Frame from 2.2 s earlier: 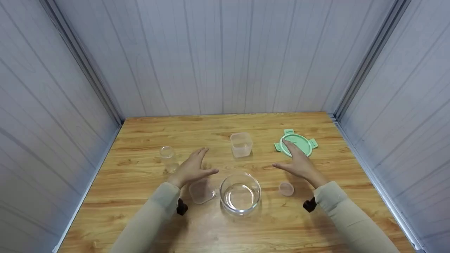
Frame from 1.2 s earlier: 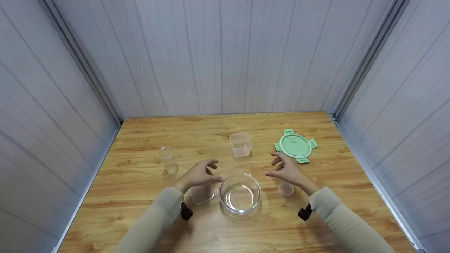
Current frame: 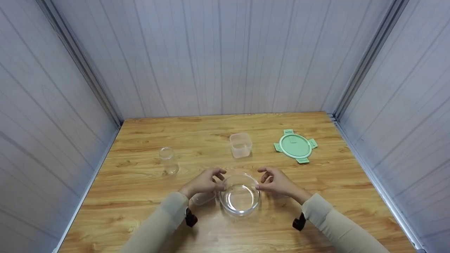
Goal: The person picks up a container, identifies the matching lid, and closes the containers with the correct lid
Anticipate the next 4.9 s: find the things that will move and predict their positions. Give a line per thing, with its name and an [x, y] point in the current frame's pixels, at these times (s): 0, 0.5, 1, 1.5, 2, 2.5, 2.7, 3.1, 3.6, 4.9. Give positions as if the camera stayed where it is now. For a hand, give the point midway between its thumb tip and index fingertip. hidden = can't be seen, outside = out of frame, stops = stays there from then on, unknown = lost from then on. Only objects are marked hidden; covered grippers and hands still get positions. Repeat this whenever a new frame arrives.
right hand: [255, 178] [252, 183] [251, 184] [253, 181] [255, 179] [255, 178] [254, 177] [259, 172] [266, 167] [283, 157]

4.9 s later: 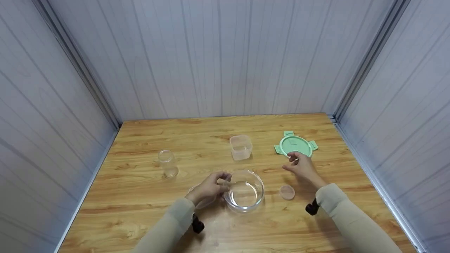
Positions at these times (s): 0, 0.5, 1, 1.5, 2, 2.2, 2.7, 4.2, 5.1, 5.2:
right hand: [283, 159] [289, 157] [296, 157] [300, 159] [300, 158] [301, 158] [304, 160] [303, 162] [304, 159] [304, 159]

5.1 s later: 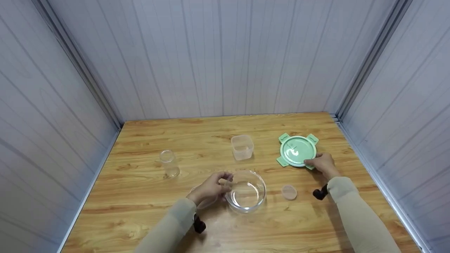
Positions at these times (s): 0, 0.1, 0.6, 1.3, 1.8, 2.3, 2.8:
round green lid with four tabs: [298, 151] [298, 151] [298, 150] [298, 150] [295, 146] [289, 144] [279, 143]
left hand: [230, 182] [230, 182] [230, 182] [230, 182] [230, 180] [228, 175] [225, 163]
right hand: [306, 158] [307, 158] [307, 155] [308, 152] [306, 148] [302, 146] [292, 143]

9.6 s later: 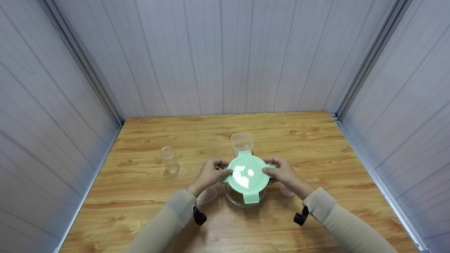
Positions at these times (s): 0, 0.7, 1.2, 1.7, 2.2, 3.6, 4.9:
round green lid with four tabs: [247, 175] [247, 181] stops
left hand: [230, 167] [228, 175] [228, 177] [227, 179] [228, 177] [239, 172] [239, 172]
right hand: [260, 165] [258, 172] [257, 175] [258, 176] [257, 176] [262, 182] [260, 183]

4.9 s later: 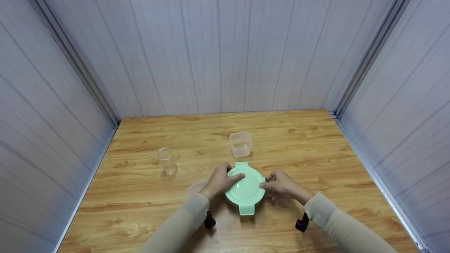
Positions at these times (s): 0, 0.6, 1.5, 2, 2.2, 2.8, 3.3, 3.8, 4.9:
right hand: [260, 183] [259, 183] [259, 184] [260, 184] [260, 184] [261, 184] [258, 184] [252, 173] [245, 173]

